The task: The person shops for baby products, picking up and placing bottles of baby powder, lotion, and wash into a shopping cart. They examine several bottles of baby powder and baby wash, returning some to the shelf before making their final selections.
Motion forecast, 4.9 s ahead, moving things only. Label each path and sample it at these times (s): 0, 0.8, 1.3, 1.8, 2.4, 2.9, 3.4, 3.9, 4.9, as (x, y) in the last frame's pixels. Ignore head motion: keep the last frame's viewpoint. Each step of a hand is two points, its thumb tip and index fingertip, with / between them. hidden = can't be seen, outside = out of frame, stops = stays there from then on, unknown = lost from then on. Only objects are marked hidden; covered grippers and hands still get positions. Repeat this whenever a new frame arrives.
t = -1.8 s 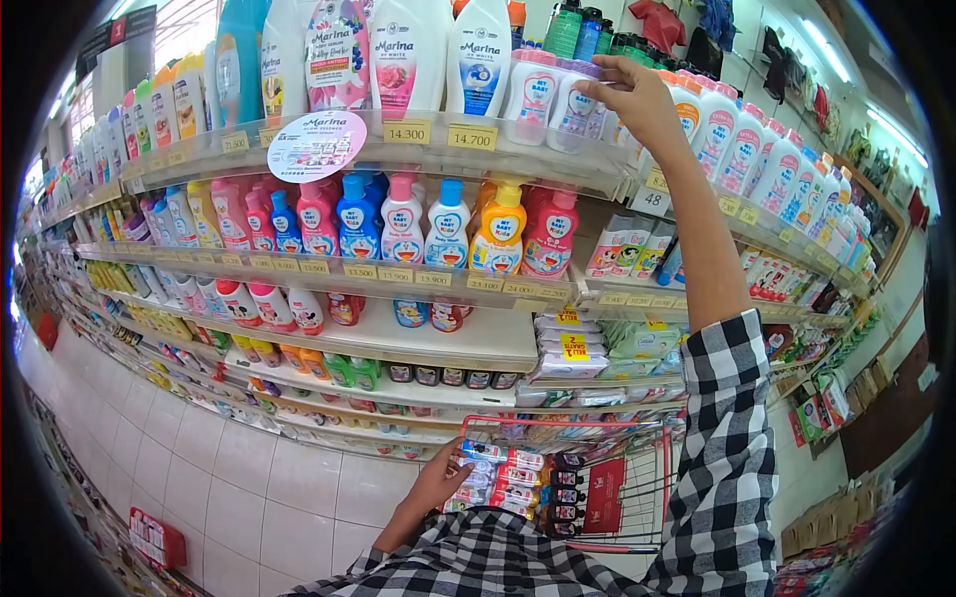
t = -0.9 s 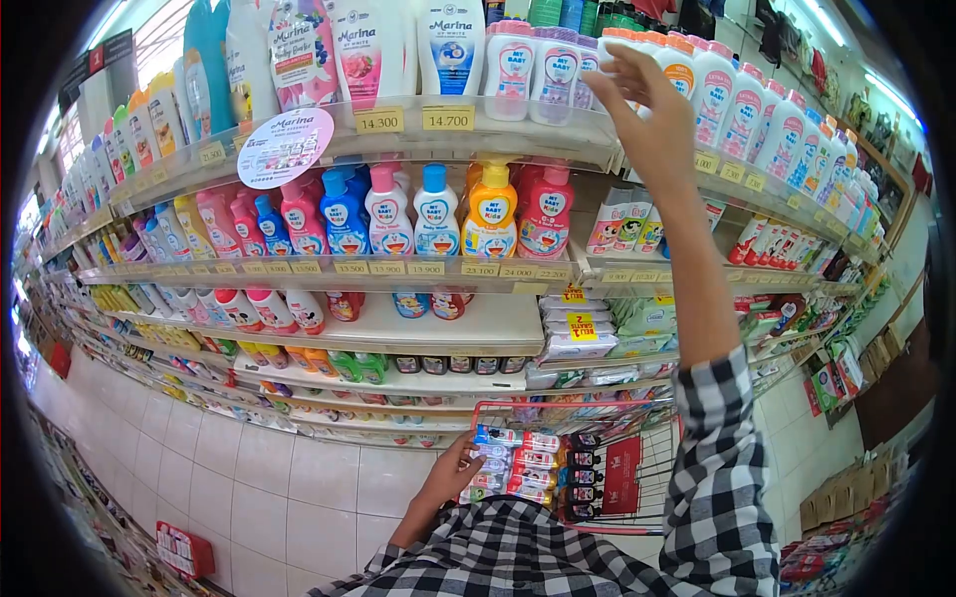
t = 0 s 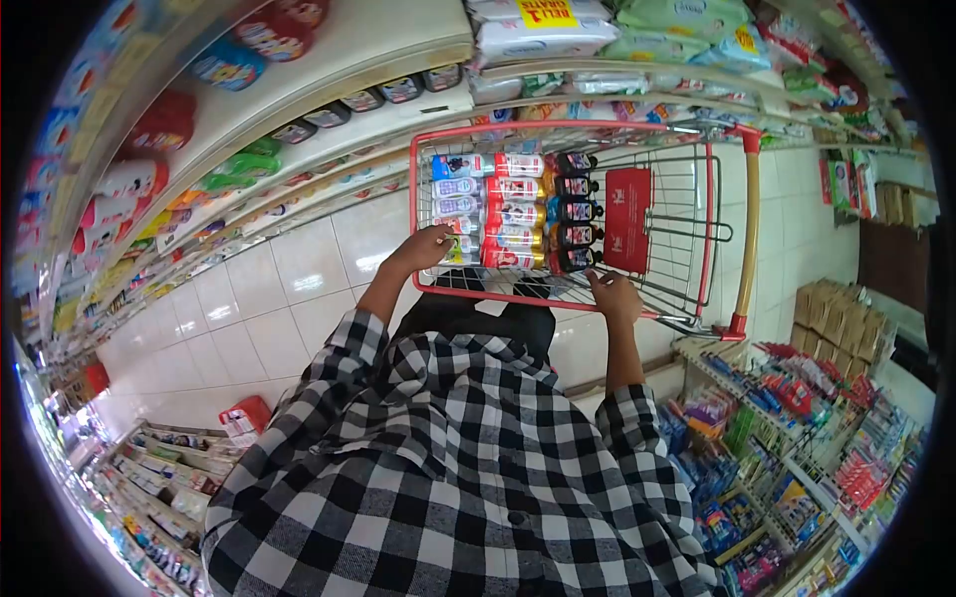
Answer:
white baby powder bottle with purple cap: (457, 206) (470, 203) (481, 198) (476, 181) (451, 184) (479, 239) hidden hidden hidden
left hand: (452, 243)/(452, 233) (456, 217)/(455, 198) (490, 218)/(475, 194) (501, 190)/(495, 179) (465, 178)/(468, 167) (430, 211)/(488, 186) (401, 232)/(444, 208) (392, 263)/(420, 253) (392, 261)/(410, 250)
right hand: (588, 273)/(604, 285) (595, 270)/(603, 278) (592, 269)/(600, 276) (598, 271)/(605, 275) (603, 242)/(598, 247) (491, 249)/(492, 173) unknown

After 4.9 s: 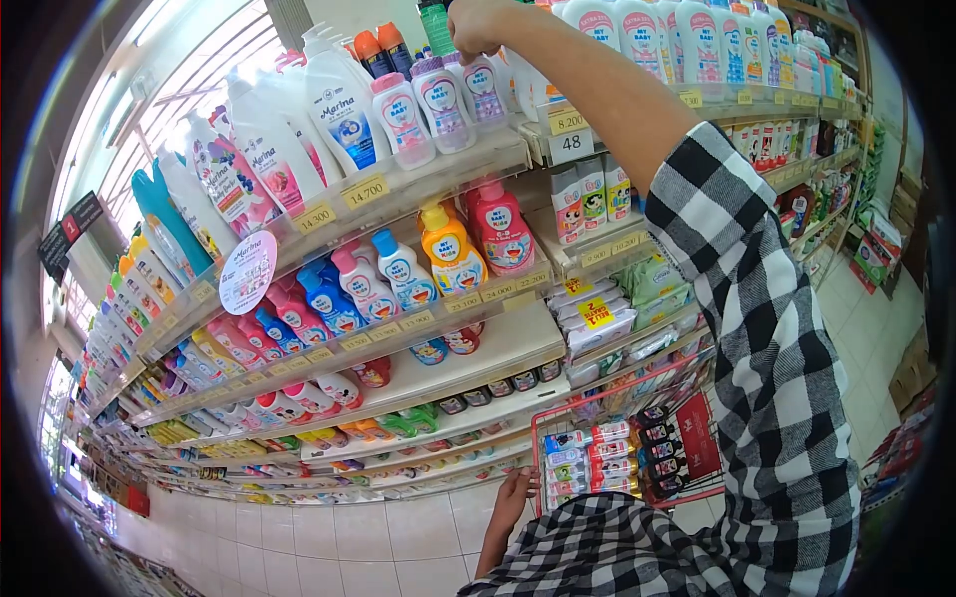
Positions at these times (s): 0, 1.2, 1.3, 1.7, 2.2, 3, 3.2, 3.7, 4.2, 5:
white baby powder bottle with purple cap: (482, 90) hidden hidden hidden hidden hidden hidden (462, 115) stops
white baby powder bottle with purple cap: (565, 458) (565, 458) (565, 458) (565, 458) (570, 458) (592, 449) (585, 434) (583, 432) (576, 396) (497, 49)
left hand: (525, 471)/(535, 470) (536, 451)/(535, 460) (539, 453)/(539, 469) (563, 467)/(562, 450) (568, 469)/(560, 451) (600, 461)/(586, 452) (594, 447)/(581, 435) (596, 449)/(577, 430) (594, 458)/(555, 416) (558, 471)/(529, 441)
right hand: (469, 64)/(475, 46) (690, 477)/(701, 480) (679, 473)/(694, 482) (686, 477)/(696, 483) (684, 473)/(692, 480) (686, 465)/(695, 471) (652, 435)/(653, 436) (597, 413)/(597, 396) (578, 384)/(581, 362) (487, 4)/outside

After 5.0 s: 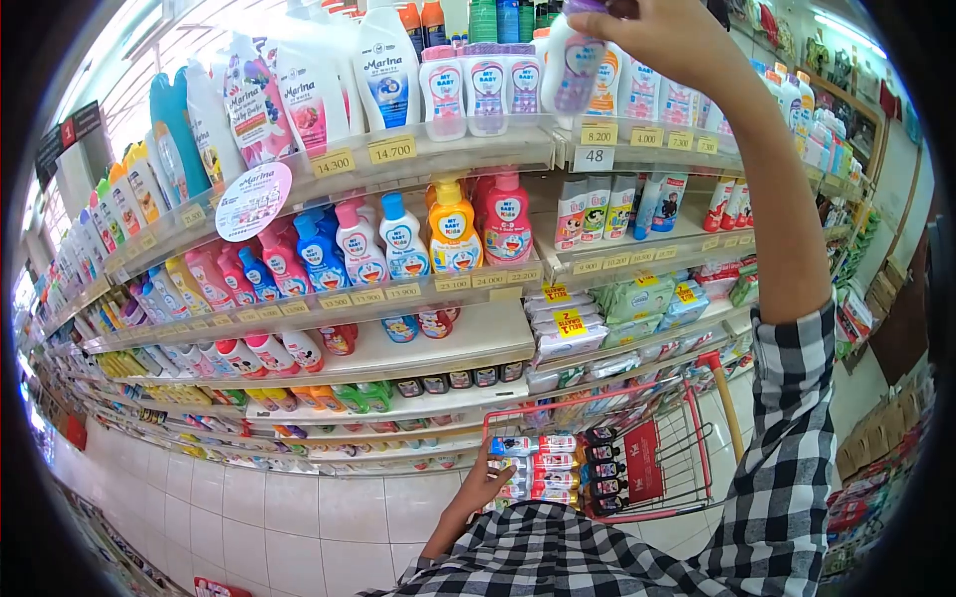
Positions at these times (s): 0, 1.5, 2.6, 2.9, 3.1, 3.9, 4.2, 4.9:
white baby powder bottle with purple cap: (574, 60) (531, 91) hidden hidden hidden hidden hidden hidden
red and white bottle with gold cap: (555, 509) (555, 509) (555, 509) (555, 509) (555, 509) (562, 507) (550, 505) (486, 465)
red-trimmed wire shopping cart: (605, 452) (605, 452) (605, 452) (605, 452) (605, 452) (605, 452) (606, 443) (587, 445)
left hand: (514, 471)/(489, 437) (504, 481)/(492, 457) (478, 419)/(491, 436) (455, 455)/(464, 454) (487, 477)/(473, 457) (550, 514)/(553, 503) (549, 516)/(545, 507) (491, 476)/(486, 471)
right hand: (584, 20)/(590, 5) (530, 61)/(532, 50) (652, 499)/(661, 502) (641, 492)/(652, 498) (644, 489)/(654, 497) (639, 493)/(642, 503) (635, 490)/(642, 501) (611, 478)/(622, 481)

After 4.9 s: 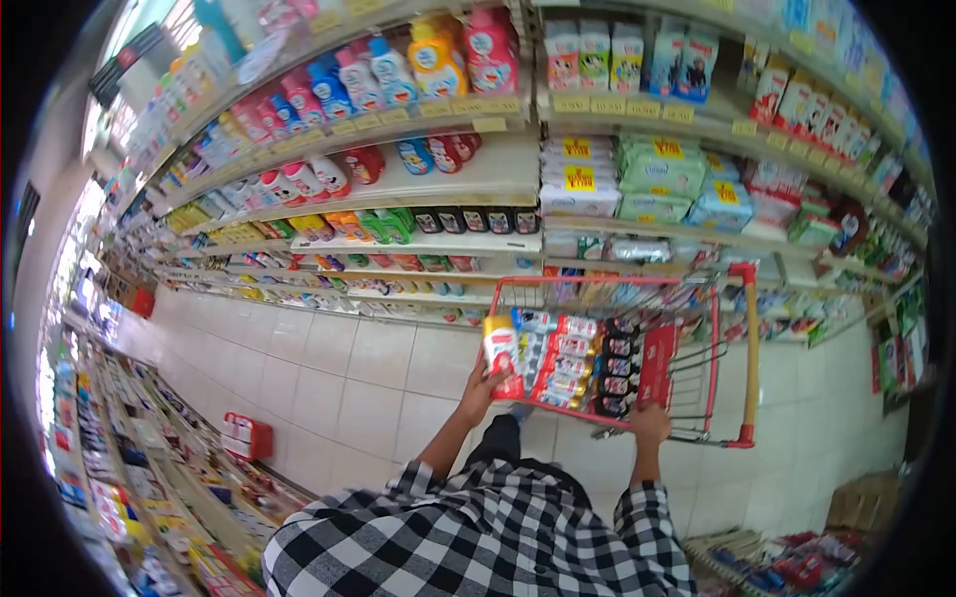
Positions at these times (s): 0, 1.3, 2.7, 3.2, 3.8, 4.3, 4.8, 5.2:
red and white bottle with gold cap: (502, 355) (494, 388) (511, 398) (555, 401) (584, 428) stops
black bottle with blue picture label: (612, 406) (612, 406) (612, 406) (612, 406) (612, 406) (635, 426) (634, 425) (621, 403)
red-trimmed wire shopping cart: (621, 355) (619, 378) (646, 405) (645, 400) (658, 396) stops
left hand: (505, 371)/(502, 360) (497, 393)/(498, 375) (516, 399)/(517, 392) (557, 413)/(553, 405) (575, 436)/(579, 428) (632, 424)/(617, 417) (621, 422)/(617, 417) (598, 410)/(598, 400)
right hand: (634, 404)/(643, 410) (622, 442)/(629, 433) (672, 455)/(667, 470) (673, 441)/(674, 454) (678, 432)/(676, 445) (681, 426)/(679, 438) (683, 426)/(683, 436) (656, 410)/(651, 392)

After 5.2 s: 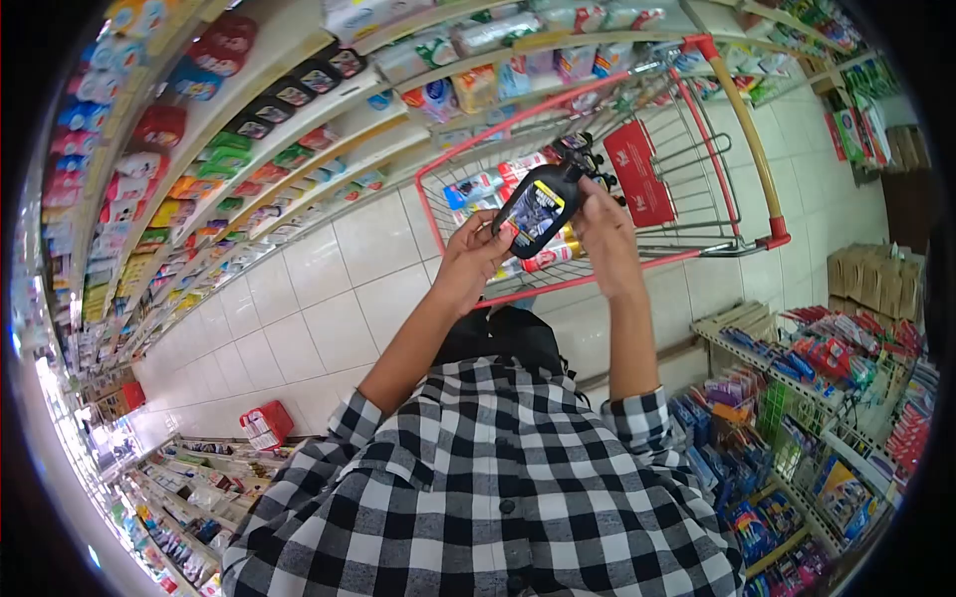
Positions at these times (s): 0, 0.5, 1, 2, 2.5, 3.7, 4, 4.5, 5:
black bottle with blue picture label: (538, 209) (437, 216) (310, 226) (318, 259) (300, 242) (296, 116) (296, 115) (307, 110) (307, 110)
left hand: (508, 230)/(505, 217) (419, 262)/(459, 238) (318, 250)/(363, 248) (301, 292)/(309, 262) (300, 262)/(283, 232) (301, 134)/(285, 122) (302, 135)/(284, 123) (304, 176)/(303, 168) (400, 361)/(394, 368)
right hand: (588, 201)/(576, 181) (397, 260)/(440, 151) (276, 284)/(257, 232) (316, 253)/(330, 217) (314, 260)/(311, 222) (310, 120)/(324, 104) (313, 117)/(325, 102) (384, 136)/(393, 137) (609, 312)/(613, 325)

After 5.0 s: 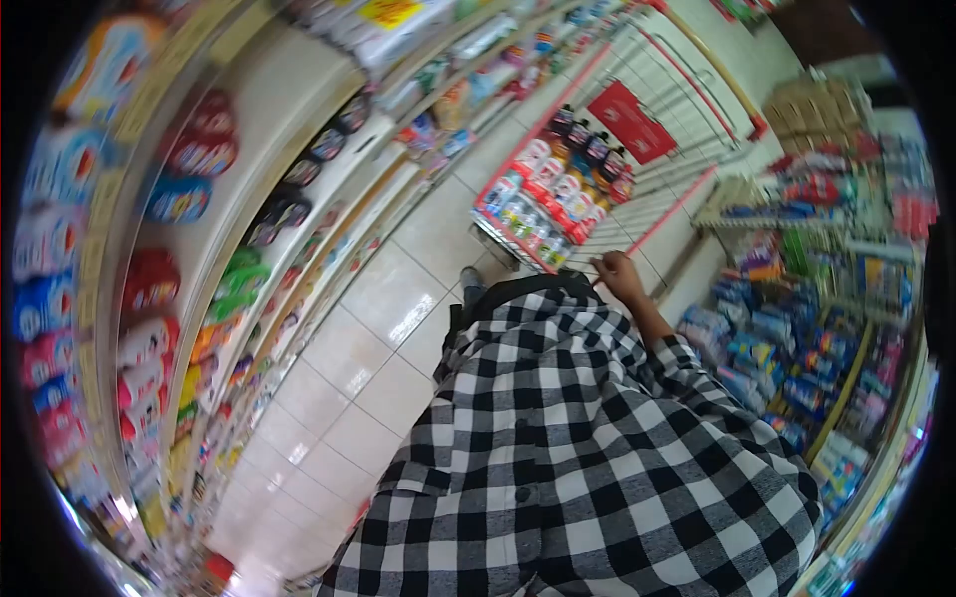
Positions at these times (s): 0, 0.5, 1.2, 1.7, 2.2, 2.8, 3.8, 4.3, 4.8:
black bottle with red picture label: (612, 166) (612, 166) (595, 167) (579, 148) (422, 228) (293, 328) (250, 211) stops
left hand: (445, 398)/(443, 406) (364, 258)/(373, 278) (488, 412)/(482, 407) (444, 336)/(443, 331) (421, 270)/(430, 256) (348, 331)/(342, 305) (395, 383)/(393, 380) (437, 437)/(434, 432) (405, 418)/(413, 418)
right hand: (592, 262)/(603, 272) (559, 228)/(565, 229) (573, 179)/(583, 185) (567, 169)/(567, 174) (456, 258)/(454, 232) (362, 314)/(363, 287) (273, 205)/(272, 181) (277, 199)/(278, 177) (283, 195)/(289, 178)

